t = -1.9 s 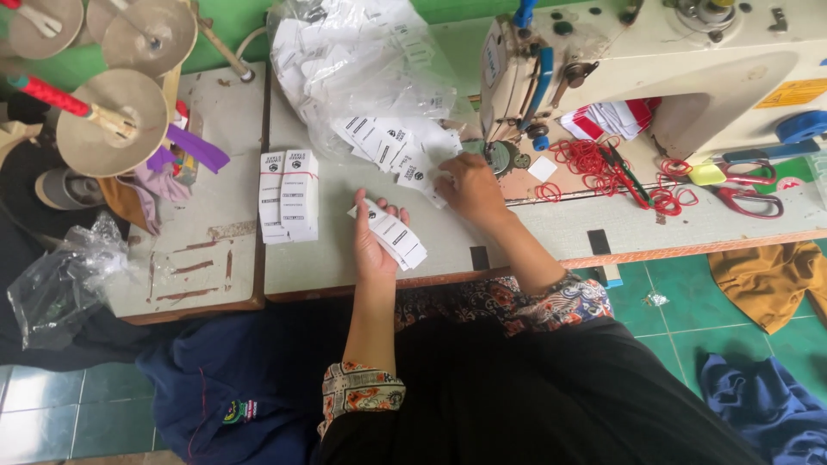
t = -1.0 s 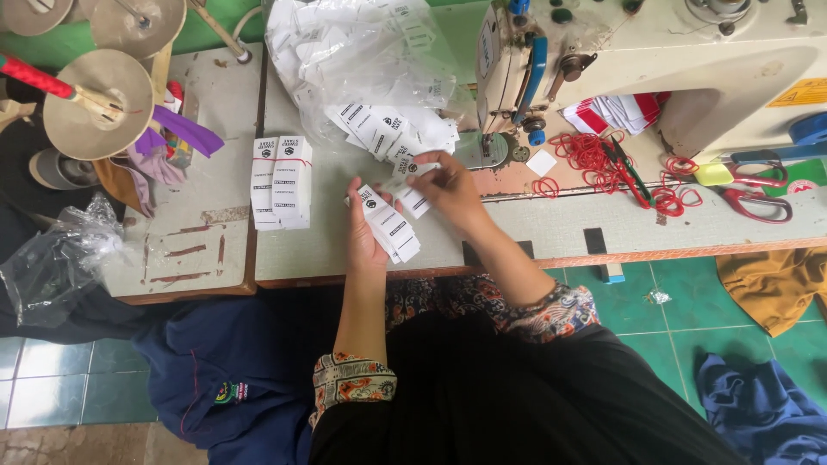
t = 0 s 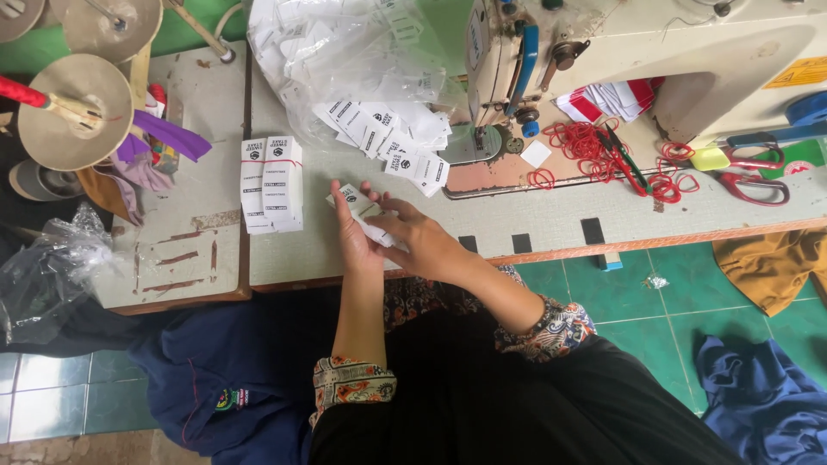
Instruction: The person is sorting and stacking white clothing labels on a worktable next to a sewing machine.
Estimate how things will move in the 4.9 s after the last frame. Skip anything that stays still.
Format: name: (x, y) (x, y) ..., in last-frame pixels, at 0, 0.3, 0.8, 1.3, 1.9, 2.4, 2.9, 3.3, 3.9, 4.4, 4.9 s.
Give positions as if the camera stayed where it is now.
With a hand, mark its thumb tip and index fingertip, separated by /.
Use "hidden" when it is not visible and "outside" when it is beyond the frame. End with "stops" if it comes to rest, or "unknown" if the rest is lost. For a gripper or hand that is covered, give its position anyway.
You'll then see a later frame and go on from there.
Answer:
white printed label: (417, 165) (417, 165) (417, 165) (417, 165) (406, 172) (359, 198) (370, 205) stops
left hand: (342, 192)/(348, 179) (323, 196)/(339, 182) (330, 189)/(343, 177) (328, 174)/(343, 160) (340, 172)/(347, 158) (323, 173)/(340, 159) (331, 172)/(341, 162) (331, 173)/(343, 163) (331, 172)/(344, 163) (335, 173)/(347, 164) (338, 171)/(350, 163)
right hand: (378, 249)/(362, 218) (378, 248)/(363, 226) (374, 240)/(355, 223) (422, 173)/(421, 158) (422, 177)/(422, 159) (360, 184)/(358, 176) (410, 154)/(409, 146) (406, 168)/(416, 148) (407, 169)/(415, 152) (394, 170)/(411, 156) (396, 169)/(411, 157)

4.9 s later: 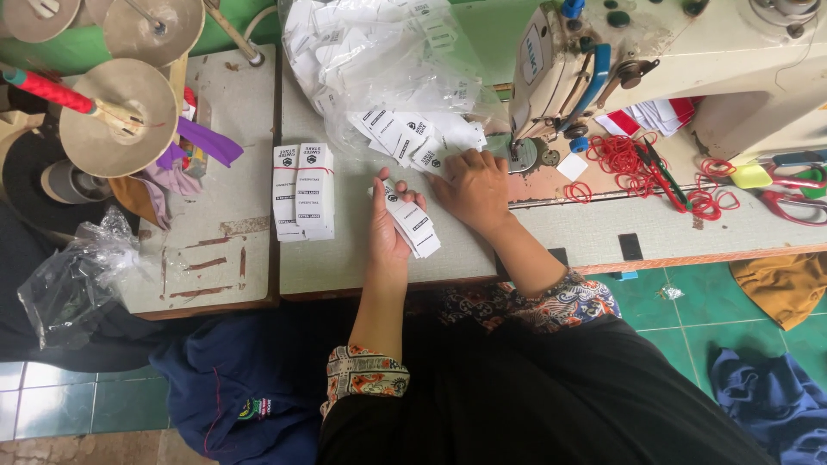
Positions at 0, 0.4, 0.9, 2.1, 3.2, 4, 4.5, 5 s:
white printed label: (441, 171) (441, 177) (408, 211) (403, 214) hidden hidden hidden hidden
white printed label: hidden hidden (448, 174) (449, 178) (410, 195) (418, 198) (418, 202) (413, 178)
left hand: (375, 180)/(386, 171) (376, 180)/(382, 167) (363, 183)/(379, 171) (362, 184)/(377, 173) (406, 186)/(396, 174) (418, 189)/(407, 181) (420, 192)/(407, 180) (421, 180)/(394, 172)
right hand: (435, 180)/(450, 167) (437, 175)/(438, 176) (399, 224)/(404, 198) (457, 191)/(464, 170) (425, 195)/(421, 188) (427, 182)/(425, 186) (420, 200)/(413, 188) (424, 187)/(418, 177)

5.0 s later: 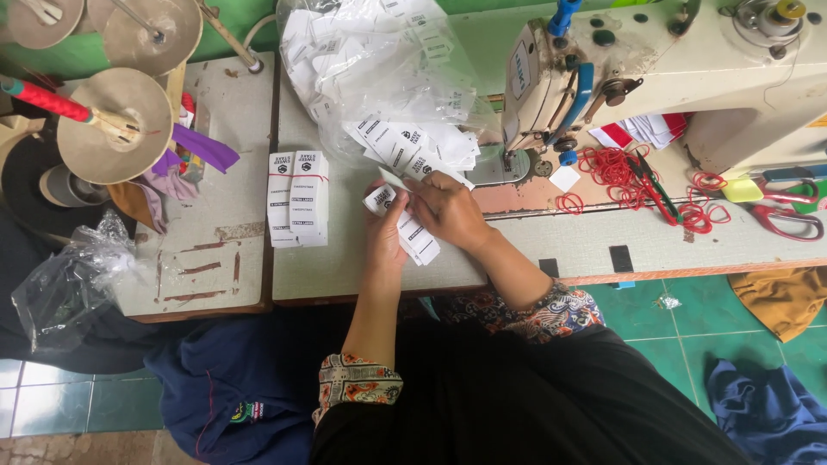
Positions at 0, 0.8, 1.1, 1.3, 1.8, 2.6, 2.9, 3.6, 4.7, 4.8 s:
stack of white clothing labels: (406, 227) (407, 229) (406, 227) (401, 225) (386, 216) stops
white printed label: (402, 185) (403, 186) (401, 202) (400, 219) (386, 214) (387, 218) (394, 217) hidden hidden hidden
white printed label: hidden hidden hidden hidden (435, 176) (435, 176) (430, 176) (379, 208) (388, 213) (388, 214)
left hand: (410, 187)/(384, 178) (406, 188)/(382, 183) (361, 186)/(375, 171) (369, 187)/(372, 173) (349, 193)/(355, 179) (349, 191)/(359, 176) (356, 185)/(368, 174) (341, 184)/(364, 169) (354, 181)/(357, 172) (355, 180)/(358, 171)
right hand: (413, 194)/(407, 184) (417, 192)/(412, 185) (405, 205)/(404, 180) (395, 213)/(396, 187) (399, 245)/(386, 215) (428, 184)/(438, 162) (429, 182)/(436, 163) (376, 203)/(380, 175) (438, 190)/(436, 172) (437, 190)/(436, 175)

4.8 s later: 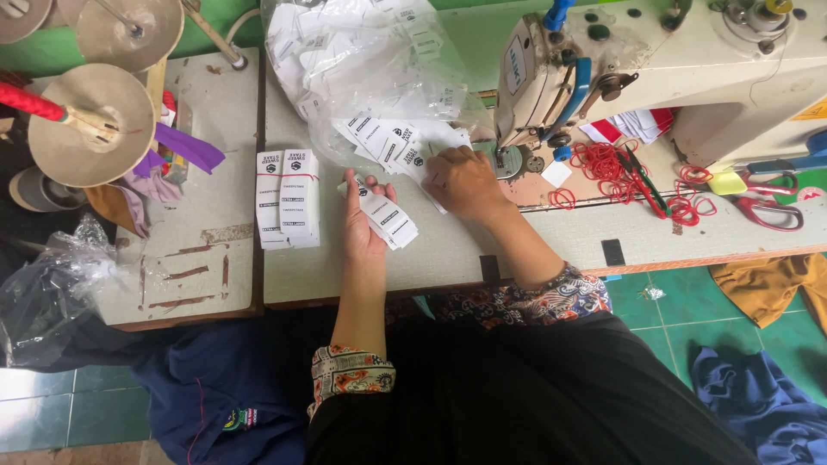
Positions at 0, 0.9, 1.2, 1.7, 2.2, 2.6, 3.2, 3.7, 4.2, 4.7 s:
white printed label: (428, 174) (431, 174) (430, 178) (374, 210) (386, 216) (386, 215) (387, 215) (386, 218) (387, 218) hidden
white printed label: hidden hidden hidden (432, 176) (432, 176) (432, 176) (432, 176) (429, 173) (428, 182) (380, 206)
left hand: (349, 179)/(352, 170) (333, 184)/(353, 172) (332, 184)/(353, 173) (329, 184)/(348, 168) (354, 179)/(355, 172) (355, 178)/(359, 169) (359, 177)/(362, 168) (358, 178)/(361, 170) (361, 177)/(363, 171) (347, 180)/(365, 167)
right hand: (433, 188)/(431, 173) (437, 180)/(432, 168) (438, 177)/(434, 171) (384, 211)/(378, 204) (430, 168)/(432, 151) (422, 163)/(417, 141) (452, 169)/(442, 160) (435, 197)/(440, 176) (438, 170)/(430, 170) (388, 214)/(391, 218)

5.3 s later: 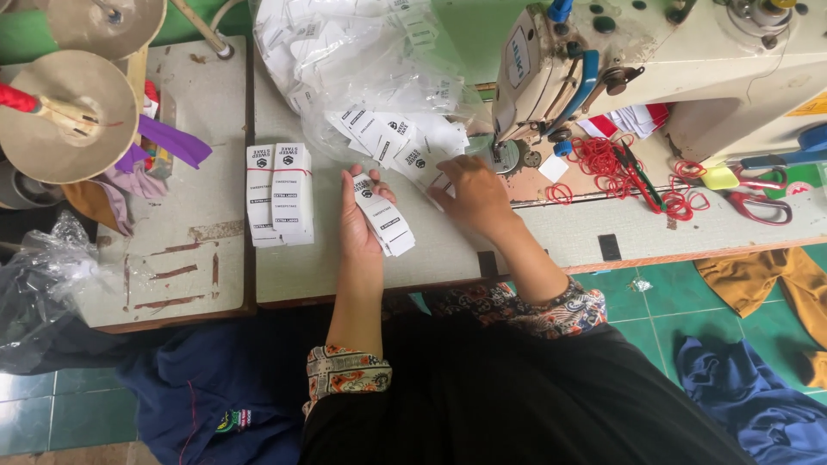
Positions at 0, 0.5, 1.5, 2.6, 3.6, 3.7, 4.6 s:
white printed label: (428, 174) (427, 170) (414, 177) (390, 213) (373, 204) (374, 205) hidden
right hand: (435, 190)/(438, 169) (429, 188)/(436, 176) (414, 183)/(412, 183) (385, 211)/(392, 208) (446, 189)/(442, 173) (438, 200)/(431, 177) (420, 166)/(404, 152)

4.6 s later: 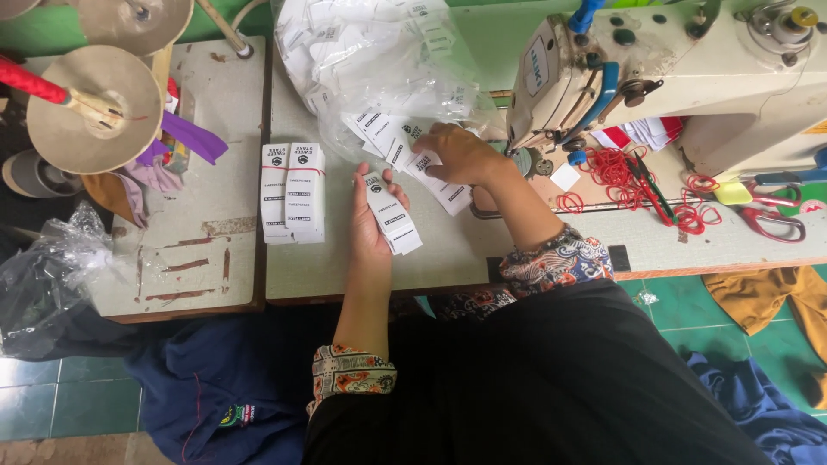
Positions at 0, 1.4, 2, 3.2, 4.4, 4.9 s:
right hand: (432, 171)/(417, 157) (431, 156)/(414, 137) (428, 162)/(414, 146) (431, 174)/(434, 160) (414, 173)/(425, 159) (412, 166)/(417, 174)

